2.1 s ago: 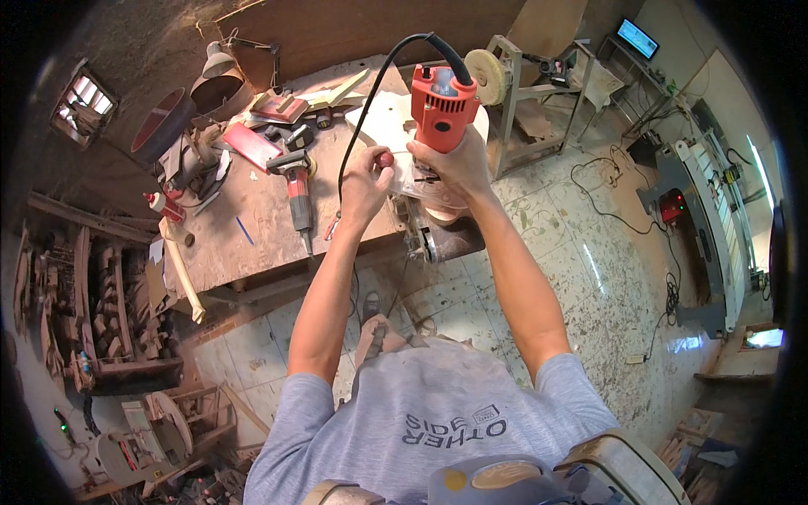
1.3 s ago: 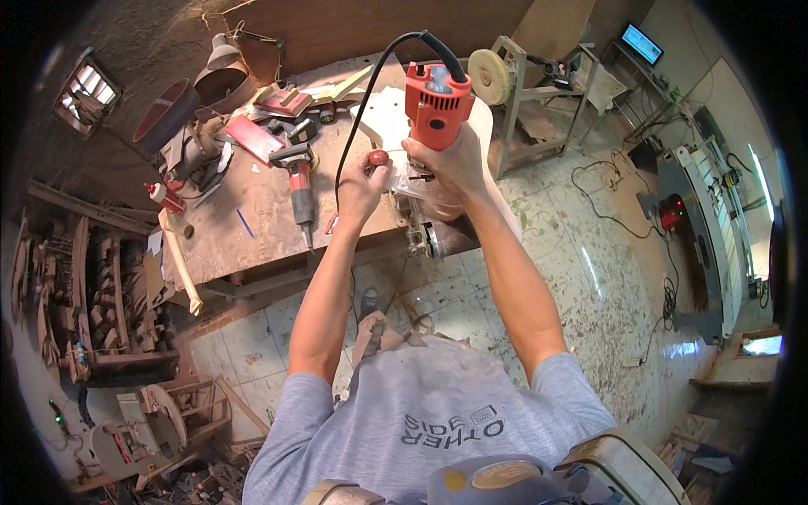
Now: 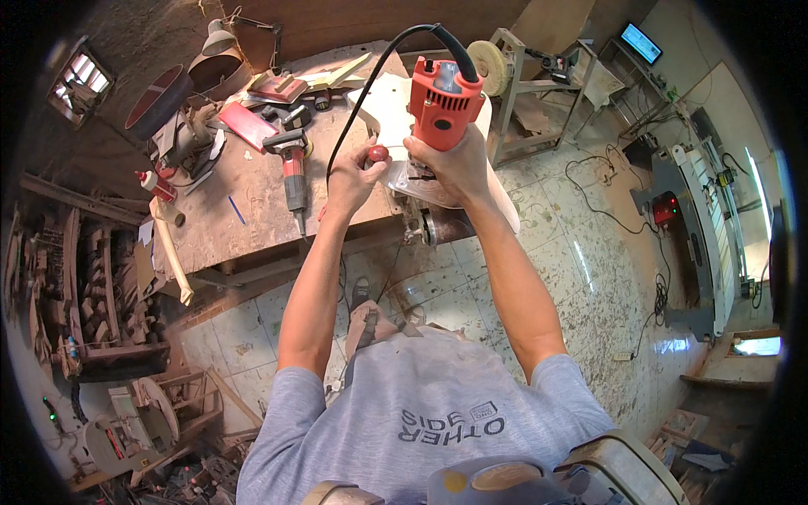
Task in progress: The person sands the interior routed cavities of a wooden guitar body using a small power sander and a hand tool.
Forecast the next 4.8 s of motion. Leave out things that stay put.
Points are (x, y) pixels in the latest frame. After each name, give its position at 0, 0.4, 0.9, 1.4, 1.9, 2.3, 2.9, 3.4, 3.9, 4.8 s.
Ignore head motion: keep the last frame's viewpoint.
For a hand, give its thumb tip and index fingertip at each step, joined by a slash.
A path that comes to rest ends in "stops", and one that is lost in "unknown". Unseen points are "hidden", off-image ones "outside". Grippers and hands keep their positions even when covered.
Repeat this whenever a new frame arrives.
orange trim router with clear base and red knob: (441, 128) (440, 126) (440, 120) (440, 115) (438, 111) (440, 111) (447, 111) (437, 111) (439, 121) (443, 126)
right hand: (408, 143)/(423, 126) (408, 141)/(423, 122) (409, 137)/(417, 118) (407, 130)/(419, 117) (407, 128)/(419, 111) (412, 126)/(421, 110) (417, 126)/(427, 111) (407, 127)/(419, 110) (409, 136)/(416, 119) (408, 142)/(420, 124)

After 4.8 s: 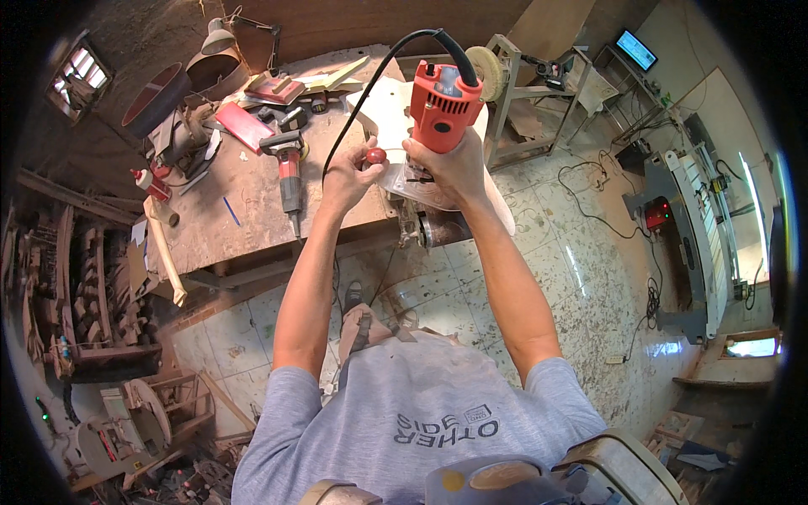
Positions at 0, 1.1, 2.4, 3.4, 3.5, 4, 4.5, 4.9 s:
right hand: (407, 145)/(419, 128) (405, 135)/(418, 122) (408, 129)/(419, 114) (406, 131)/(418, 111) (406, 130)/(418, 111) (406, 139)/(416, 120) stops

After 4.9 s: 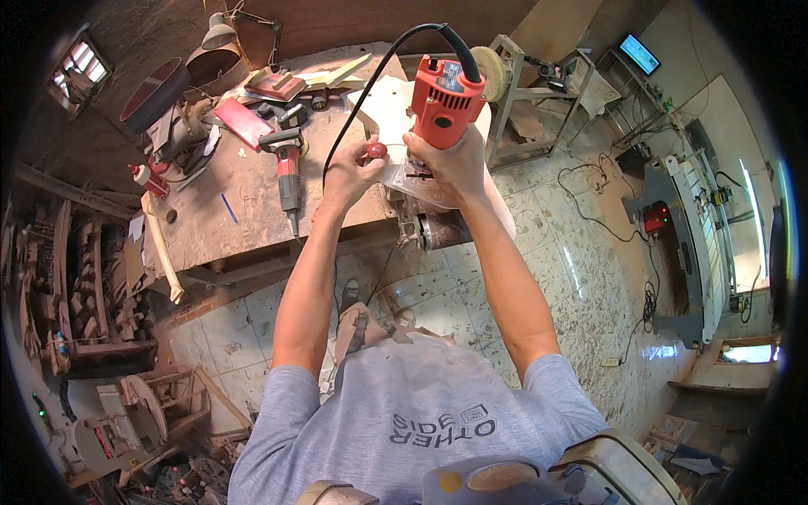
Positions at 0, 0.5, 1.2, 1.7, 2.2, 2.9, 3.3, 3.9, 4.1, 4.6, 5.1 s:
orange trim router with clear base and red knob: (442, 126) (441, 120) (446, 129) (445, 128) (442, 125) (441, 122) (440, 118) (440, 120) (439, 119) (447, 117) (475, 125)
left hand: (384, 160)/(377, 142) (383, 155)/(378, 143) (383, 163)/(378, 142) (386, 163)/(376, 143) (385, 161)/(377, 142) (385, 156)/(377, 140) (384, 154)/(377, 138) (384, 155)/(377, 139) (382, 155)/(376, 137) (386, 156)/(378, 137) (407, 161)/(399, 147)
right hand: (408, 138)/(421, 125) (408, 133)/(421, 125) (409, 144)/(424, 133) (409, 141)/(422, 131) (408, 139)/(421, 129) (408, 135)/(421, 123) (407, 133)/(420, 123) (407, 135)/(422, 122) (407, 133)/(421, 119) (414, 132)/(425, 120) (439, 137)/(452, 124)

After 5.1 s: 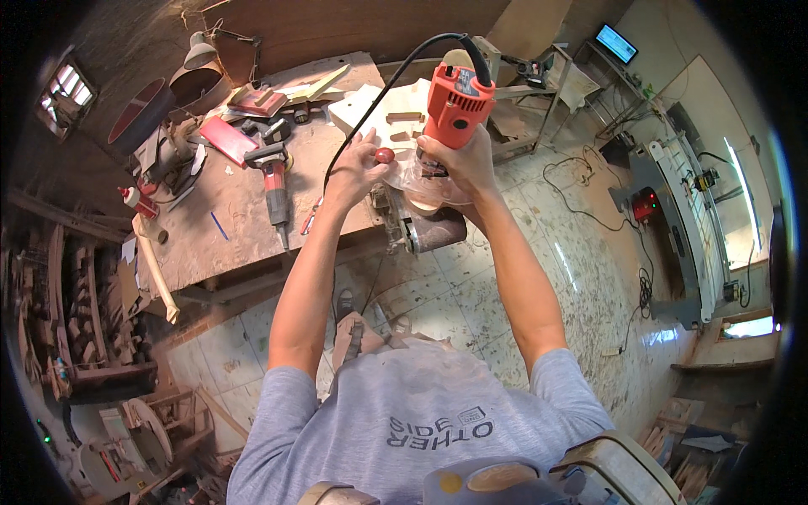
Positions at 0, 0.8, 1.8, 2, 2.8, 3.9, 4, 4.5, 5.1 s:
orange trim router with clear base and red knob: (454, 128) (455, 125) (467, 155) (470, 157) (468, 148) (459, 124) stops
left hand: (391, 168)/(383, 155) (390, 166)/(386, 151) (394, 187)/(396, 170) (395, 188)/(397, 172) (392, 181)/(398, 163) (390, 164)/(389, 148) stops
right hand: (420, 141)/(432, 128) (423, 138)/(434, 128) (430, 166)/(446, 156) (431, 168)/(447, 160) (431, 159)/(446, 150) (427, 137)/(439, 124) stops

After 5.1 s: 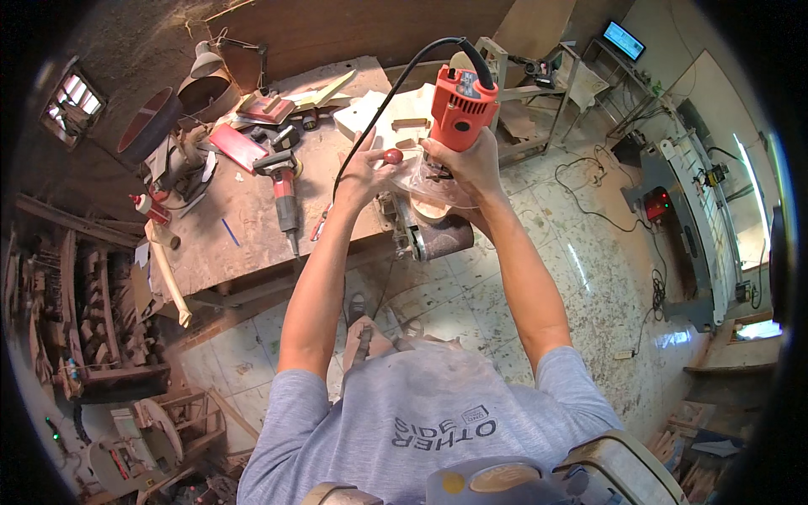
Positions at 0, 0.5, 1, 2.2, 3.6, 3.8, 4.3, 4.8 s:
orange trim router with clear base and red knob: (457, 129) (461, 139) (469, 155) (475, 164) (464, 131) (462, 129) (453, 128) (459, 129)
left hand: (397, 171)/(395, 154) (401, 177)/(401, 160) (400, 189)/(405, 171) (403, 195)/(408, 178) (393, 171)/(399, 154) stops
right hand: (425, 145)/(438, 131) (428, 152)/(441, 139) (431, 168)/(447, 158) (435, 175)/(453, 165) (427, 145)/(441, 136) (426, 144)/(441, 132) (417, 144)/(431, 133) (425, 145)/(437, 133)

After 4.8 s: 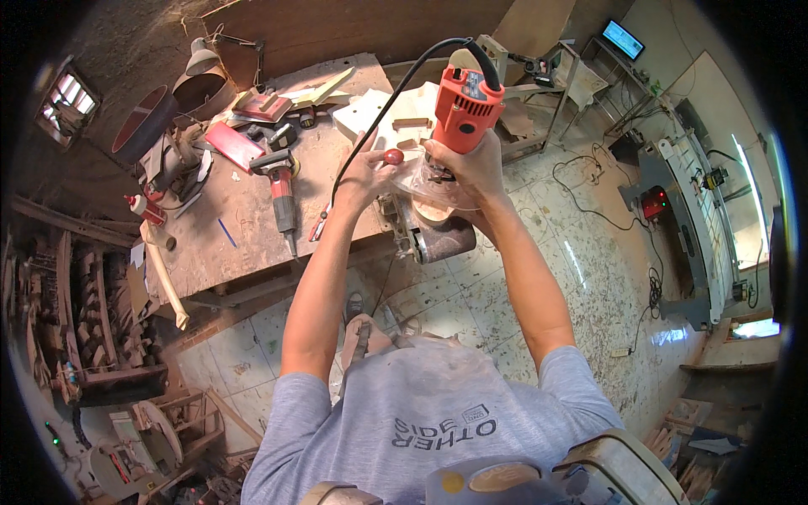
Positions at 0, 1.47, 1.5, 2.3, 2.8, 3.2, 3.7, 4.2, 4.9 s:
orange trim router with clear base and red knob: (462, 130) (470, 146) (469, 147) (479, 169) (480, 169) (479, 162) (475, 140) (467, 131) (469, 137)
left hand: (395, 172)/(398, 155) (398, 183)/(409, 165) (398, 183)/(409, 166) (401, 200)/(410, 183) (402, 200)/(411, 181) (400, 193)/(409, 175) (400, 175)/(403, 160) stops
right hand: (428, 146)/(439, 134) (433, 160)/(447, 149) (434, 161)/(448, 150) (439, 182)/(455, 173) (441, 182)/(456, 174) (439, 176)/(454, 164) (437, 153)/(448, 148) (430, 145)/(443, 136) (430, 149)/(447, 138)

